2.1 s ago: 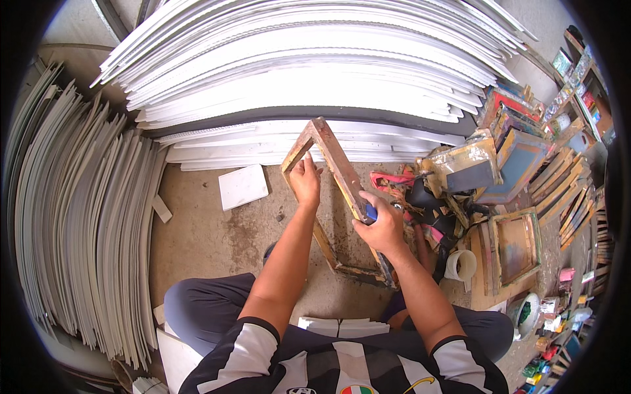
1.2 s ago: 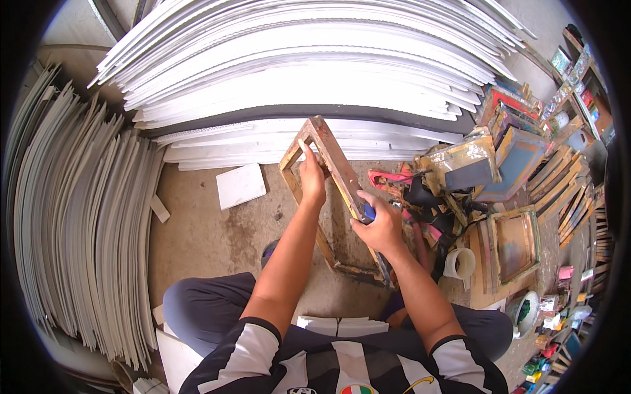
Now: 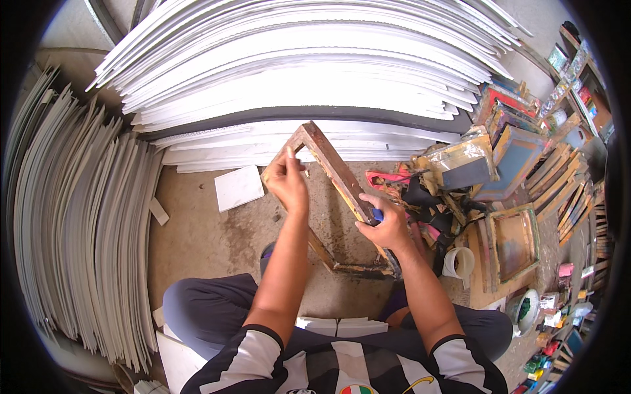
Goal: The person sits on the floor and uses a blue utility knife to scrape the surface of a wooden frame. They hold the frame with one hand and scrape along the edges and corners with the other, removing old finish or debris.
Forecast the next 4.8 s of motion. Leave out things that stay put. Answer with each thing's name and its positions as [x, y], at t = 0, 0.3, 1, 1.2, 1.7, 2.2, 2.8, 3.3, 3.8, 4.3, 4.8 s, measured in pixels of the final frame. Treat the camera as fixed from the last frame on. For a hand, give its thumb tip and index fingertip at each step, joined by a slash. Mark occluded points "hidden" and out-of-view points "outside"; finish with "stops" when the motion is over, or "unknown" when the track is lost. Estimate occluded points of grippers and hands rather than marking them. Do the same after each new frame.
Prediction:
worn wooden frame: [331, 202] [326, 204] [325, 206] [323, 206] [310, 191] [315, 191] [319, 190] stops
blue utility knife: [378, 214] [378, 216] [379, 215] [383, 210] [374, 176] [344, 175] [329, 169] [315, 163] [339, 176] [331, 176] [332, 178]
left hand: [290, 151]/[295, 156] [246, 122]/[254, 139] [287, 120]/[289, 141] [290, 125]/[296, 144] [298, 118]/[300, 125] [290, 113]/[292, 121] [292, 119]/[295, 124] [287, 120]/[291, 124] [294, 123]/[298, 130] [295, 126]/[298, 130] [287, 121]/[290, 131]
right hand: [360, 221]/[363, 194] [362, 225]/[363, 199] [363, 224]/[366, 197] [369, 216]/[376, 192] [359, 171]/[368, 165] [329, 158]/[337, 153] [319, 153]/[327, 151] [319, 146]/[325, 152] [327, 160]/[338, 156] [322, 160]/[330, 159] [329, 163]/[336, 164]

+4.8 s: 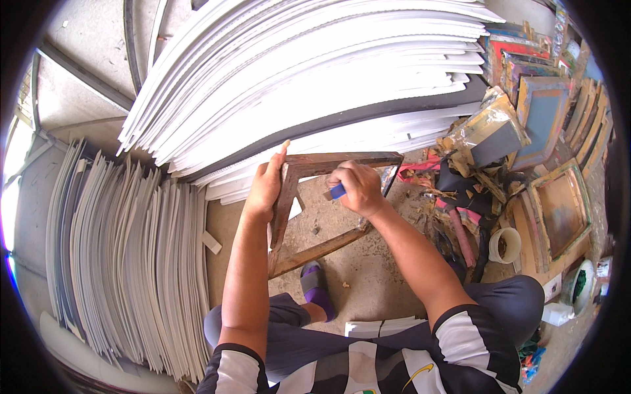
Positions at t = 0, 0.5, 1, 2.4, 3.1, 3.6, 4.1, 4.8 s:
worn wooden frame: [329, 205] [325, 205] [325, 207] [329, 207] [331, 209] [341, 219] [366, 240] [360, 239]
blue utility knife: [337, 191] [384, 168] [412, 161] [355, 171] [378, 177] [419, 162] [377, 184] [347, 197]
left hand: [279, 150]/[291, 155] [266, 155]/[276, 157] [259, 161]/[269, 160] [263, 159]/[272, 155] [266, 158]/[270, 153] [252, 169]/[276, 177] [289, 178]/[310, 193] [283, 183]/[307, 195]
right hand: [333, 177]/[337, 177] [368, 163]/[372, 159] [398, 161]/[403, 163] [355, 173]/[358, 167] [368, 169]/[370, 178] [400, 161]/[405, 162] [359, 179]/[369, 188] [344, 201]/[352, 199]

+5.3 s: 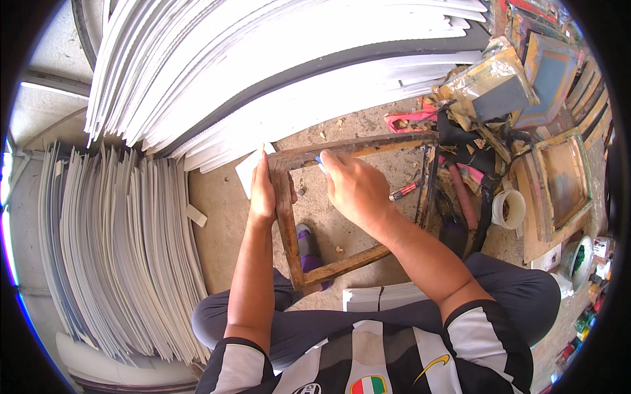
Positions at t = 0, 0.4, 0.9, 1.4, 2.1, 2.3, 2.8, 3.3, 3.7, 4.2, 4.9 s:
worn wooden frame: [353, 206] [355, 207] [355, 207] [358, 209] [361, 208] [361, 207] [362, 207] [353, 205] [353, 194] [359, 177] [362, 174]
blue utility knife: [321, 161] [335, 160] [322, 199] [322, 213] [339, 182] [342, 182] [373, 152] [461, 176] [462, 147] [468, 132] [469, 128]
left hand: [257, 153]/[289, 158] [257, 155]/[289, 161] [257, 158]/[290, 164] [257, 158]/[287, 162] [264, 157]/[295, 161] [265, 156]/[297, 161] [264, 157]/[295, 162] [247, 168]/[274, 167] [228, 169]/[255, 172] [233, 175]/[249, 169] [253, 185]/[264, 181]
right hand: [332, 173]/[330, 161] [339, 171]/[341, 156] [319, 204]/[313, 162] [311, 210]/[309, 190] [326, 168]/[330, 157] [328, 166]/[331, 157] [355, 144]/[362, 140] [447, 128]/[448, 138] [443, 132]/[438, 123] [437, 125]/[435, 105] [436, 129]/[437, 104]

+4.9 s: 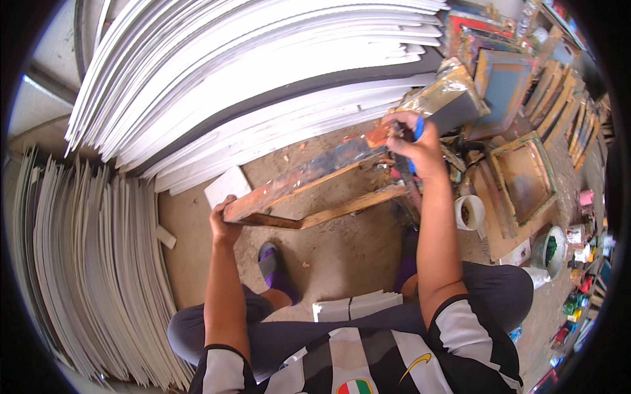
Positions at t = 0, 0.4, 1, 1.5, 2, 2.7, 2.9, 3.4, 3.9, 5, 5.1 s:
worn wooden frame: [323, 187] [328, 197] [297, 191] [282, 242] [295, 216] [328, 193] [326, 193] [322, 194] [319, 196] [325, 194] [325, 193]
blue utility knife: [417, 138] [401, 122] [360, 185] [338, 165] [341, 158] [310, 148] [310, 149] [306, 149] [301, 151] [311, 146] [311, 146]
left hand: [223, 201]/[234, 198] [235, 196]/[249, 192] [249, 161]/[259, 161] [244, 173]/[246, 180] [269, 187]/[258, 163] [294, 209]/[282, 174] [295, 211]/[284, 177] [291, 206]/[280, 175] stops
right hand: [387, 141]/[389, 120] [365, 130]/[374, 120] [310, 207]/[336, 175] [329, 161]/[322, 143] [329, 155]/[325, 140] [292, 130]/[288, 137] [290, 132]/[289, 138] [287, 133]/[285, 136] [282, 140]/[280, 142] [295, 135]/[294, 138] [296, 136]/[296, 139]

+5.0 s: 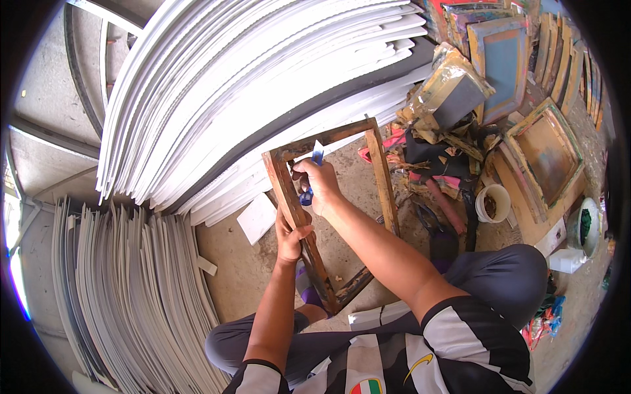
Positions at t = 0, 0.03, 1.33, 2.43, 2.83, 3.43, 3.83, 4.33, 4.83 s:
blue utility knife: [314, 170] [314, 170] [319, 169] [317, 177] [309, 170] [311, 167] [314, 166] [313, 173] [305, 211]
left hand: [307, 227]/[296, 204] [308, 227]/[297, 204] [298, 222]/[288, 199] [306, 227]/[297, 206] [308, 228]/[299, 207] [310, 225]/[302, 208] [304, 222]/[295, 200] [302, 225]/[296, 205] [279, 209]/[303, 212]
right hand: [297, 163]/[297, 166] [298, 164]/[299, 166] [300, 169]/[304, 173] [294, 175]/[295, 174] [288, 160]/[290, 167] [291, 160]/[291, 164] [298, 156]/[299, 161] [292, 175]/[298, 169] [290, 218]/[286, 182]

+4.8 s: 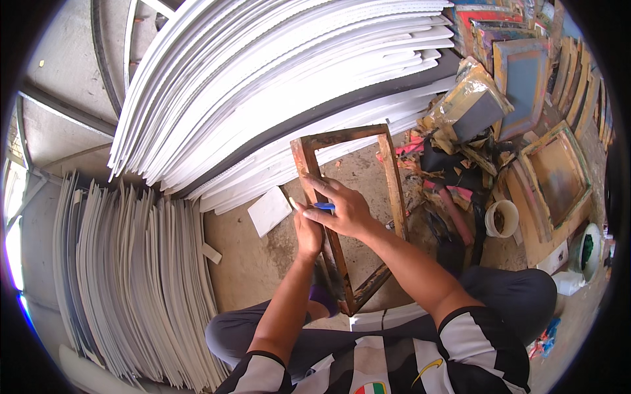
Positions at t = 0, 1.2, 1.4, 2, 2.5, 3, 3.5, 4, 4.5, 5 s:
blue utility knife: [323, 206] [333, 204] [333, 203] [329, 207] [321, 215] [336, 181] [337, 182] [339, 175] [347, 178] [332, 200]
left hand: [296, 202]/[320, 208] [279, 161]/[288, 168] [296, 174]/[295, 177] [307, 179]/[307, 187] [291, 162]/[305, 166] [283, 173]/[305, 174] [285, 173]/[307, 172] [287, 171]/[310, 175] [286, 178]/[307, 182] [292, 179]/[311, 183]
right hand: [308, 212]/[308, 176] [323, 202]/[319, 168] [324, 202]/[322, 167] [319, 206]/[323, 166] [312, 215]/[323, 175] [316, 172]/[312, 170] [314, 170]/[316, 169] [322, 165]/[319, 168] [324, 179]/[323, 178] [329, 179]/[321, 173]

